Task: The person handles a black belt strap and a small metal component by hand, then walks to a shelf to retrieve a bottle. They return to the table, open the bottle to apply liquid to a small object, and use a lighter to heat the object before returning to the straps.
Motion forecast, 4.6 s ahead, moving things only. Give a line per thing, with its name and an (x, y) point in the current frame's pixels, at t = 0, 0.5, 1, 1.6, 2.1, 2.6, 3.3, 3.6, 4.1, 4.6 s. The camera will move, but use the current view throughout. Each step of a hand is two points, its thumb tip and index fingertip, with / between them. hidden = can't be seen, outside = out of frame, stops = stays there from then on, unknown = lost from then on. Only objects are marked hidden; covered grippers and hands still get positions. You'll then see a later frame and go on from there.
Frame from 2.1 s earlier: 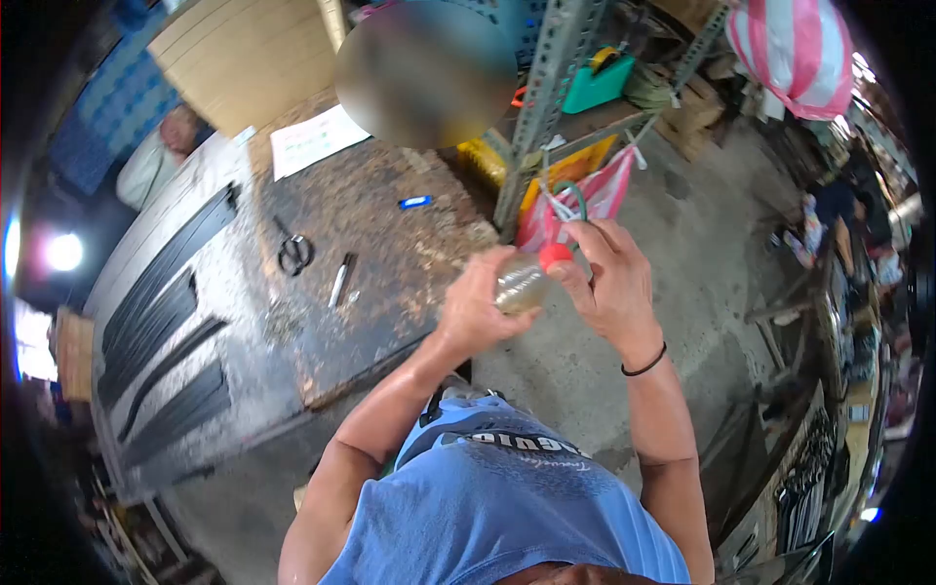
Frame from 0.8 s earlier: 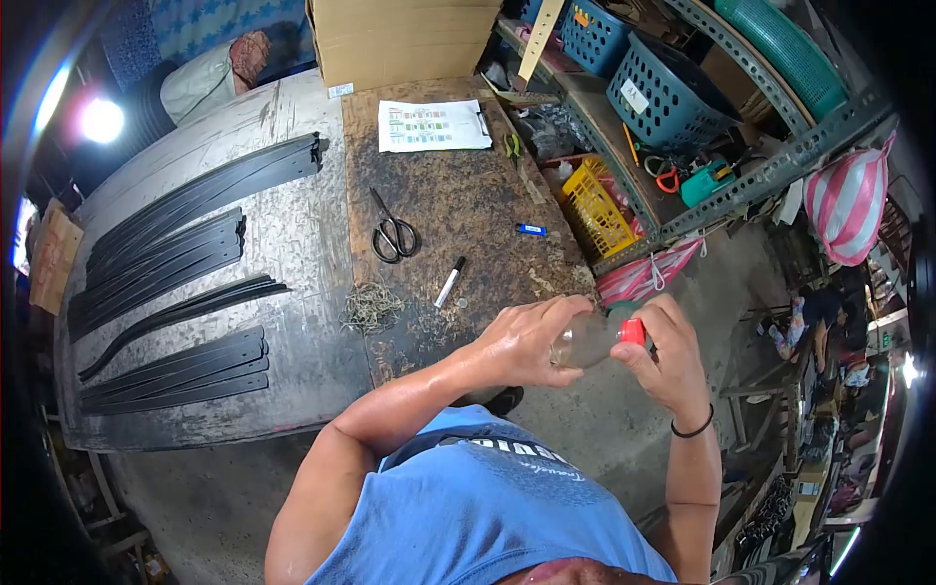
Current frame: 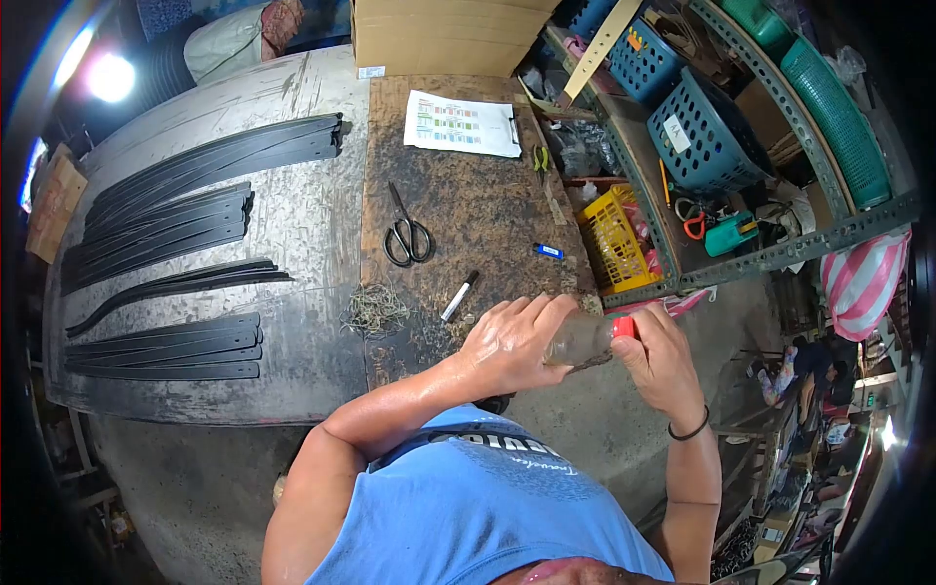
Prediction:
clear plastic bottle: (579, 339) (572, 339) (568, 342) (553, 340) (525, 320) (494, 320) (534, 292) stops
red bottle cap: (623, 329) (618, 328) (615, 328) (605, 325) (628, 293) (565, 314) (506, 332) stops
curved green coil piece: (613, 320) (605, 291) (608, 271) (608, 277) (630, 257) (535, 311) (611, 316) (597, 317) (587, 314) (580, 315)
left hand: (562, 366)/(570, 305) (553, 371)/(568, 315) (554, 378)/(568, 314) (547, 376)/(561, 312) (529, 361)/(526, 297) (506, 356)/(493, 296) (516, 312)/(542, 261) (520, 306)/(547, 257) (518, 302)/(548, 256) (507, 301)/(544, 254)
right hand: (608, 347)/(627, 332) (602, 354)/(620, 318) (605, 352)/(623, 308) (602, 350)/(611, 309) (611, 309)/(624, 292) (525, 340)/(527, 325) (609, 341)/(611, 332) (591, 337)/(595, 329) (582, 330)/(584, 325) (575, 329)/(577, 324)

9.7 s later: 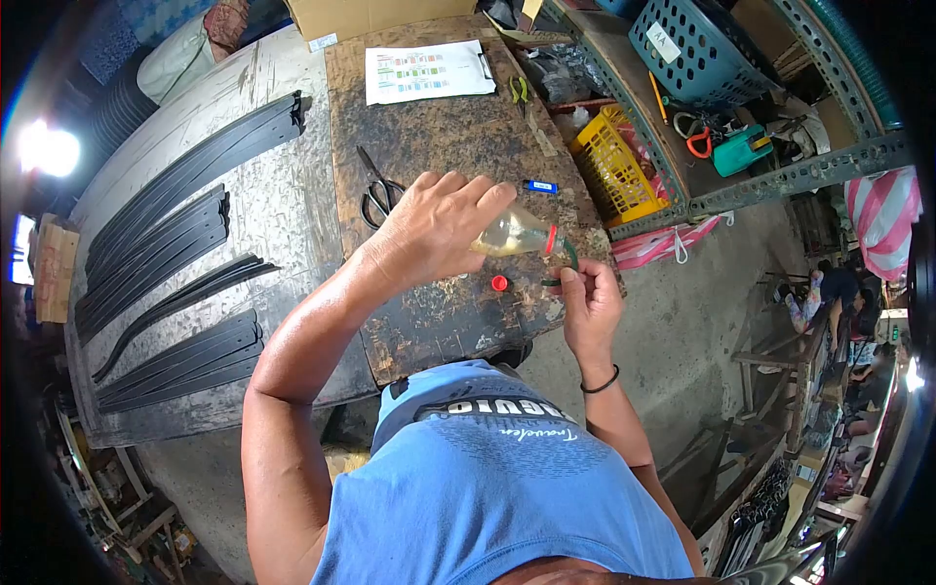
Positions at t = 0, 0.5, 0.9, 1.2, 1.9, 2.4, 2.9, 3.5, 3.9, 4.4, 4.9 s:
clear plastic bottle: (507, 231) (507, 230) (505, 229) (506, 227) (511, 211) (502, 199) (466, 222) (455, 234) (448, 224) (448, 210) (434, 204)
curved green coil piece: (572, 254) (570, 253) (569, 251) (571, 250) (572, 226) (568, 210) (613, 168) (574, 168) stops
blue lighter: (541, 186) (541, 186) (541, 186) (541, 186) (541, 186) (541, 186) (541, 186) (541, 186) (537, 184) (566, 183) (591, 183)
left hand: (471, 252)/(506, 193) (470, 251)/(503, 192) (472, 249)/(504, 190) (473, 249)/(506, 190) (484, 234)/(508, 173) (482, 224)/(497, 165) (463, 244)/(461, 192) (459, 257)/(446, 200) (454, 248)/(438, 191) (457, 232)/(441, 175) (446, 225)/(423, 166)
right hand: (567, 271)/(570, 266) (564, 269)/(568, 263) (565, 268)/(567, 261) (565, 267)/(567, 261) (574, 242)/(574, 235) (569, 226)/(568, 221) (609, 187)/(609, 188) (565, 184)/(571, 183) (546, 186)/(552, 178) (542, 192)/(541, 184) (596, 170)/(589, 186)

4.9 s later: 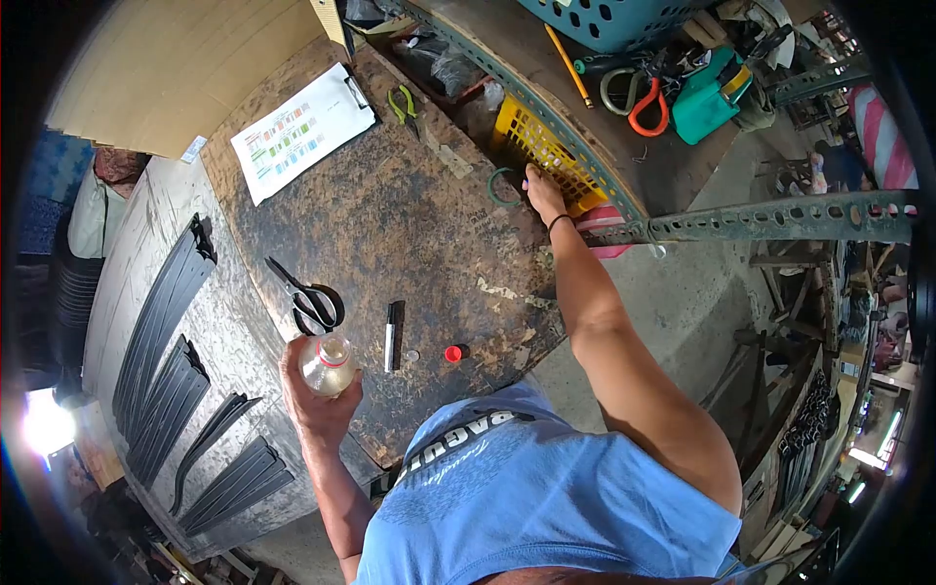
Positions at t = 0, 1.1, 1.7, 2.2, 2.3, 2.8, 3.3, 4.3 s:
clear plastic bottle: (328, 367) (319, 365) (320, 385) (322, 390) (323, 394) (357, 408) (387, 429) (438, 447)
red bottle cap: (453, 354) (453, 354) (453, 354) (453, 354) (453, 354) (435, 340) (398, 465) (460, 481)
blue lighter: (526, 181) (524, 176) (429, 243) (424, 248) stops
left hand: (353, 375)/(297, 338) (348, 375)/(288, 340) (351, 389)/(292, 361) (353, 397)/(291, 373) (356, 400)/(293, 375) (380, 418)/(325, 389) (411, 441)/(365, 407) (450, 459)/(421, 426)
right hand: (527, 166)/(527, 183) (528, 161)/(526, 181) (428, 253)/(444, 245) (430, 258)/(438, 248) (437, 285)/(441, 275) (431, 365)/(427, 343) (407, 473)/(390, 454) (466, 499)/(463, 483)

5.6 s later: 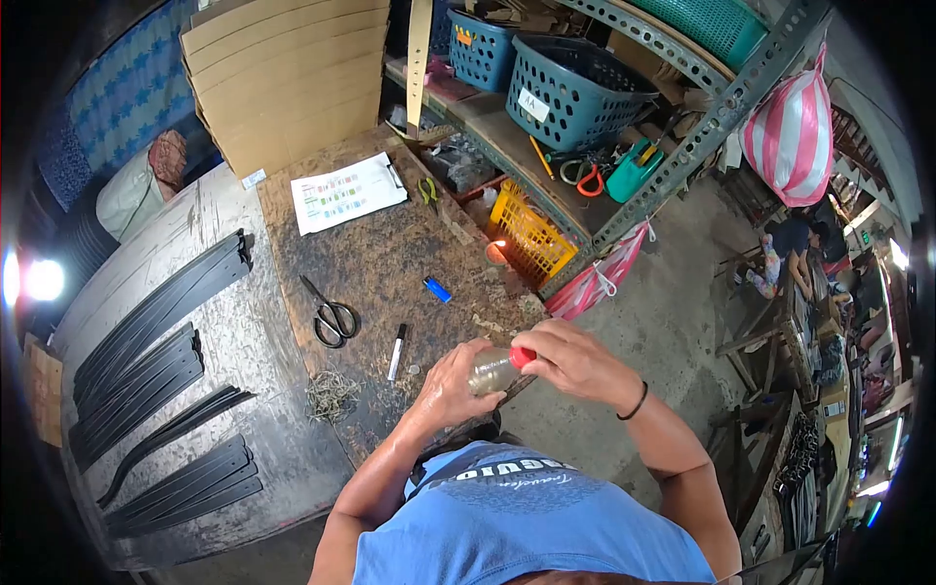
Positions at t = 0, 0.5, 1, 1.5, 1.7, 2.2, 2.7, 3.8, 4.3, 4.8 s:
clear plastic bottle: (491, 370) (496, 364) (510, 345) (520, 303) (514, 264) (467, 85) (488, 81) (510, 83) stops
red bottle cap: (522, 357) (532, 346) (547, 324) (557, 279) (552, 235) (479, 49) (497, 53) (529, 55) stops
left hand: (498, 396)/(485, 344) (506, 390)/(496, 335) (518, 372)/(509, 319) (525, 322)/(517, 269) (515, 278)/(508, 229) (495, 89)/(465, 70) (503, 81)/(482, 68) unknown
right hand: (522, 381)/(526, 348) (533, 364)/(529, 332) (542, 336)/(541, 312) (544, 286)/(551, 270) (538, 236)/(547, 230) (543, 330)/(545, 299) (587, 353)/(590, 336) (837, 494)/(854, 470) (835, 516)/(852, 493) (836, 519)/(853, 497)

